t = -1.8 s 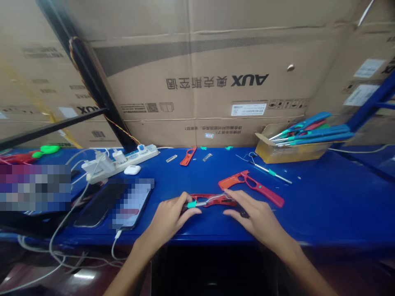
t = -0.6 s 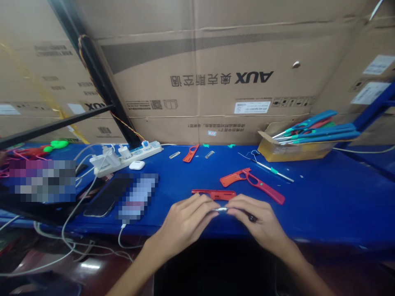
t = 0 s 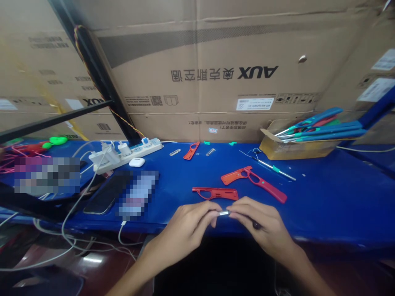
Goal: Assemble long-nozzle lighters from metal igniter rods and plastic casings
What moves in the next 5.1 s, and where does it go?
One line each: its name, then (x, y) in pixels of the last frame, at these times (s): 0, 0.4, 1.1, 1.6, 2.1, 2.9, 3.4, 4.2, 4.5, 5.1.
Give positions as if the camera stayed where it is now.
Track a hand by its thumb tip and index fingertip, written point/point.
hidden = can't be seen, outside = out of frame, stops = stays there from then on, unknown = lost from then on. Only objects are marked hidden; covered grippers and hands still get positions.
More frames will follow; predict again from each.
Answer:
metal igniter rod with green collar: (222, 213) (208, 221) (207, 191) (201, 196) (199, 197) (197, 202) (195, 201) (198, 201) stops
red lighter casing half: (216, 193) (216, 193) (228, 199) (225, 199) (226, 200) (226, 201) (226, 200) stops
small dark-handled screwdriver: (256, 225) (252, 223) (259, 208) (251, 211) (248, 210) (250, 209) (249, 209) (252, 211) (253, 212) hidden
left hand: (216, 213)/(222, 221) (218, 224)/(226, 212) (202, 195)/(210, 189) (207, 198)/(212, 195) (208, 199)/(212, 197) (209, 202)/(211, 200) (209, 200)/(211, 201) (212, 199)/(213, 201) (215, 200)/(216, 203) (213, 200)/(216, 196)
right hand: (234, 217)/(225, 214) (230, 222)/(224, 214) (241, 200)/(236, 187) (237, 204)/(228, 198) (235, 202)/(227, 199) (235, 202)/(230, 200) (235, 203)/(228, 202) (246, 204)/(229, 202) (249, 206)/(229, 200) (231, 193)/(226, 193)

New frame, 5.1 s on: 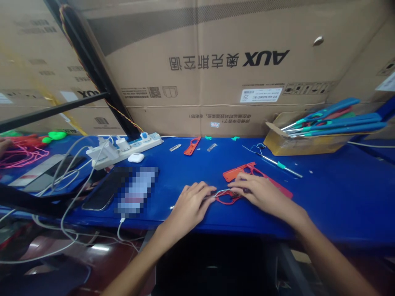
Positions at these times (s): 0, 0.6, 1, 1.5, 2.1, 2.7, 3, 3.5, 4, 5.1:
left hand: (214, 197)/(218, 193) (215, 199)/(224, 196) (215, 199)/(222, 196) (214, 199)/(219, 195) (216, 200)/(223, 192) (216, 200)/(222, 193) (216, 199)/(223, 194) (217, 201)/(226, 197) stops
right hand: (234, 190)/(228, 190) (229, 187)/(232, 193) (224, 187)/(227, 193) (217, 179)/(218, 184) (216, 180)/(216, 183) (225, 191)/(227, 195) (230, 193)/(226, 196) (233, 195)/(227, 197) (234, 199)/(228, 197) (236, 204)/(233, 198)

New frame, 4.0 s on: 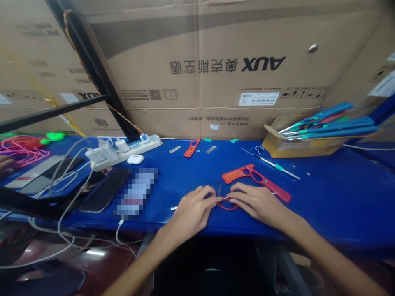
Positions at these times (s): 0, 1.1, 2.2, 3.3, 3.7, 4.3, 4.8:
metal igniter rod with green collar: (198, 203) (198, 207) (193, 186) stops
red lighter casing half: (231, 202) (230, 203) (231, 193) stops
green plastic trigger: (207, 140) (207, 140) (207, 140) (208, 140) (212, 154) (227, 204) (221, 192)
small dark-handled screwdriver: hidden (281, 204) (272, 166) hidden hidden hidden hidden
left hand: (214, 203)/(225, 199) (210, 205)/(226, 198) (205, 165)/(206, 157) (209, 149)/(208, 142) (212, 148)/(211, 141) (222, 203)/(228, 198) (216, 190)/(217, 191)
right hand: (233, 201)/(228, 199) (235, 206)/(232, 200) (253, 161)/(249, 156) (260, 152)/(258, 155) (257, 153)/(254, 156) (230, 204)/(221, 196) (238, 202)/(232, 195)

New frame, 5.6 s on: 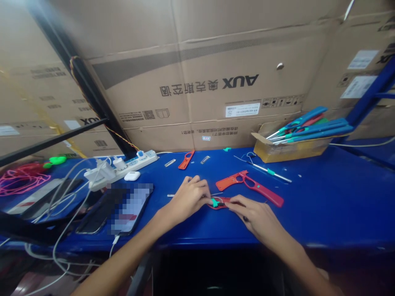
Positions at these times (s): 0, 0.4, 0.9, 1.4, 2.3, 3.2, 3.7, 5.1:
metal igniter rod with green collar: (188, 197) (189, 199) (189, 199) (189, 200) (186, 205) (184, 209) (185, 207) (185, 201)
small clear fuel tank: (205, 160) (205, 160) (205, 160) (205, 160) (205, 160) (205, 160) (205, 160) (218, 161)
left hand: (213, 201)/(209, 201) (218, 202)/(213, 201) (218, 200)/(215, 200) (215, 201)/(216, 201) (215, 211)/(215, 206) (213, 210)/(210, 209) (214, 210)/(210, 208) (213, 165)/(216, 163)
right hand: (237, 208)/(225, 206) (242, 208)/(224, 206) (242, 208)/(225, 207) (231, 210)/(227, 205) (227, 214)/(217, 205) (226, 214)/(218, 207) (225, 212)/(219, 205) (282, 172)/(290, 172)

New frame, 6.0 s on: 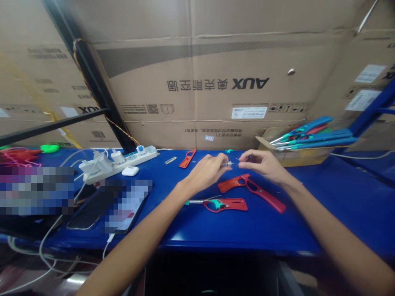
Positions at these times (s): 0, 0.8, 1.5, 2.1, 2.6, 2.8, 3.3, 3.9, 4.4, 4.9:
small clear fuel tank: (226, 164) (229, 163) (232, 166) (236, 164) (240, 157) (247, 185) (228, 208) stops
left hand: (231, 169)/(227, 164) (230, 164)/(230, 162) (232, 167)/(231, 165) (234, 166)/(235, 162) (231, 160)/(231, 155) (222, 189)/(215, 192) (215, 199)/(215, 204) (220, 208)/(222, 212) stops
right hand: (239, 166)/(240, 162) (236, 161)/(234, 162) (237, 166)/(236, 167) (248, 155)/(239, 152) (240, 164)/(237, 161) (253, 189)/(246, 184) (235, 212)/(228, 208) (234, 214)/(228, 209) stops

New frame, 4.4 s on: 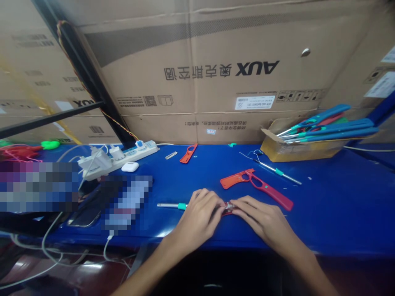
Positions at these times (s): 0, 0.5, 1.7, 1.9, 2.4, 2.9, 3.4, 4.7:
left hand: (223, 208)/(224, 212) (223, 207)/(223, 212) (224, 208)/(224, 210) (224, 210)/(225, 211) (225, 213)/(225, 214) (228, 214)/(229, 216) (216, 224)/(217, 210) (214, 218)/(215, 207)

